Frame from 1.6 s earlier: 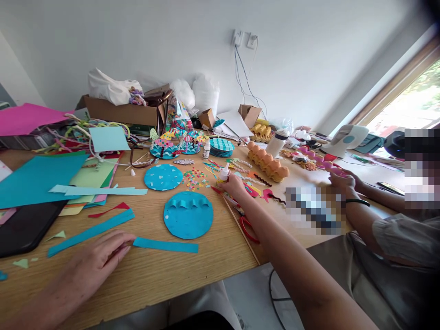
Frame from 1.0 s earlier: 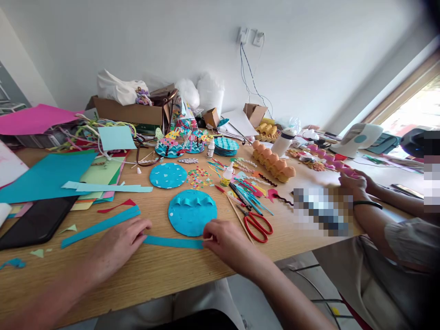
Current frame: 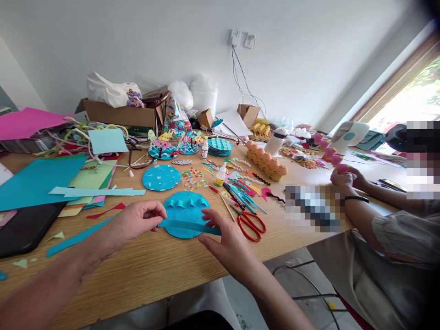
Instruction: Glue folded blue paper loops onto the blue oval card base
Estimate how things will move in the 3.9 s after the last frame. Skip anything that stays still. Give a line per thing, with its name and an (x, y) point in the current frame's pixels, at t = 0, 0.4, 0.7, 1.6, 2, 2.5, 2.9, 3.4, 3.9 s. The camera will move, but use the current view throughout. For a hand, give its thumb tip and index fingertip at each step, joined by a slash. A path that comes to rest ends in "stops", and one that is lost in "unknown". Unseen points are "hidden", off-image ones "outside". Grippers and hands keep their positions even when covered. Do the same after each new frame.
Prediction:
wide blue paper strip: (189, 226) (184, 224) (187, 222) (186, 205) (185, 203) (186, 203) stops
left hand: (166, 219)/(165, 220) (171, 220)/(169, 218) (173, 217)/(171, 216) (173, 214)/(173, 212) (167, 212)/(169, 214) (161, 208)/(163, 212) (164, 212)/(166, 218) (168, 215)/(166, 223) (163, 214)/(167, 216)
right hand: (200, 236)/(198, 215) (197, 234)/(196, 220) (207, 223)/(204, 220) (199, 209)/(197, 208) (202, 207)/(201, 209) (210, 206)/(206, 209) (209, 209)/(207, 213) (209, 212)/(205, 216) (212, 212)/(211, 216)

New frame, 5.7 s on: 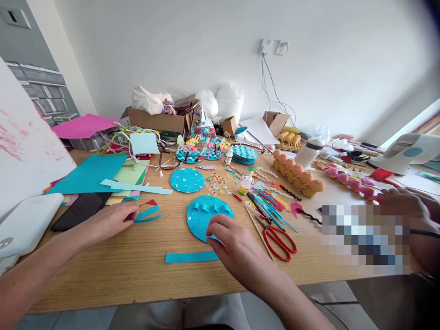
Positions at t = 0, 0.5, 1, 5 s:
narrow blue paper strip: (144, 214) (128, 200) (135, 207) (133, 210)
left hand: (132, 215)/(131, 221) (127, 199)/(128, 197) (131, 222)/(135, 218) (138, 225)/(145, 220)
right hand: (209, 238)/(205, 244) (155, 211)/(148, 214) (153, 211)/(149, 212) (203, 263)/(202, 261)

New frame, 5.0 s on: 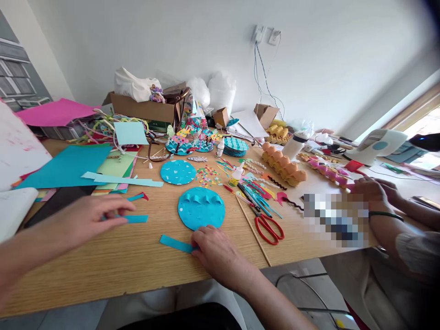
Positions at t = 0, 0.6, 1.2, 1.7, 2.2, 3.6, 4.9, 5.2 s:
wide blue paper strip: (186, 247) (179, 248) (167, 241) (153, 238) (170, 242) stops
long blue paper strip: (134, 219) (134, 219) (133, 218) (155, 209) (189, 214) (218, 204) (206, 204) (206, 203)
narrow blue paper strip: (120, 204) (109, 205) stops
left hand: (126, 219)/(133, 213) (146, 230)/(149, 232) (127, 217)/(125, 218) (152, 212)/(148, 211) (184, 224)/(181, 223) (194, 204)/(194, 204) (162, 212)/(176, 209) (162, 213)/(177, 210)
right hand: (194, 251)/(193, 250) (190, 250)/(187, 248) (176, 249)/(173, 255) (162, 241)/(157, 238) (214, 213)/(206, 213) (207, 221)/(201, 205) (198, 215)/(194, 203) (198, 215)/(195, 203)

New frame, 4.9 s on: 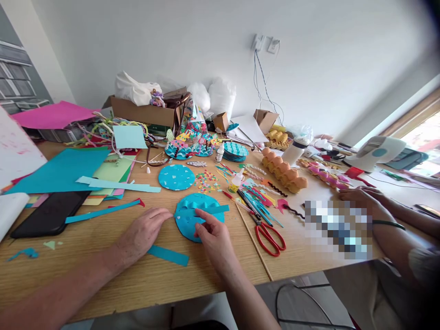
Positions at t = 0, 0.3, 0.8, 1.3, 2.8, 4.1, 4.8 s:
left hand: (158, 220)/(173, 217) (158, 221)/(175, 217) (160, 219)/(176, 214) (160, 221)/(177, 217) (162, 220)/(180, 219) (191, 212)/(192, 212) (193, 212)/(183, 217)

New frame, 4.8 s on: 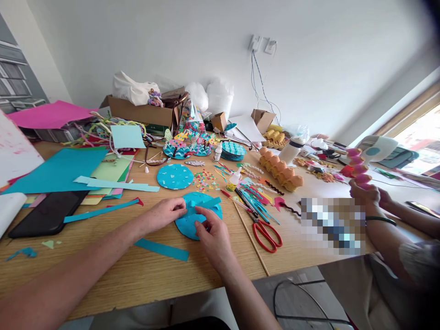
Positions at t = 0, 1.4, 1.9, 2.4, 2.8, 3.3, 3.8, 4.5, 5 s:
long blue paper strip: (200, 206) (198, 213) stops
wooden skewer: (250, 237) (250, 237) (250, 237) (250, 237) (241, 216) (243, 218) (266, 215) (216, 201) (217, 193)
left hand: (191, 211)/(181, 215) (193, 240)/(202, 244) (205, 245)/(221, 222) (209, 241)/(220, 222) (205, 241)/(218, 223) (203, 239)/(220, 230) (174, 215)/(177, 215) (176, 219)/(178, 214) (179, 214)/(182, 210)
right hand: (197, 222)/(193, 208) (215, 221)/(207, 216) (219, 222)/(210, 216) (220, 223)/(211, 215) (246, 231)/(244, 230) (254, 232)/(249, 234) (255, 232)/(250, 230) (220, 220)/(219, 219) (217, 215)/(214, 216)

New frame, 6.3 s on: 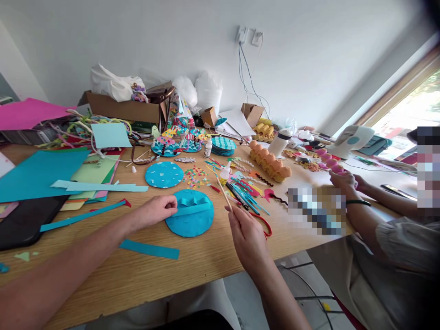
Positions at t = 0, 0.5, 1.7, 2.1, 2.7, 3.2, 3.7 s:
wooden skewer: (225, 196) (191, 220) (186, 199) (193, 191) (185, 224) stops
right hand: (228, 213)/(219, 213) (204, 245)/(192, 223) (194, 209)/(193, 212) (198, 204)/(196, 210) (193, 255)/(184, 233) (189, 252)/(181, 236) (189, 249)/(181, 236)

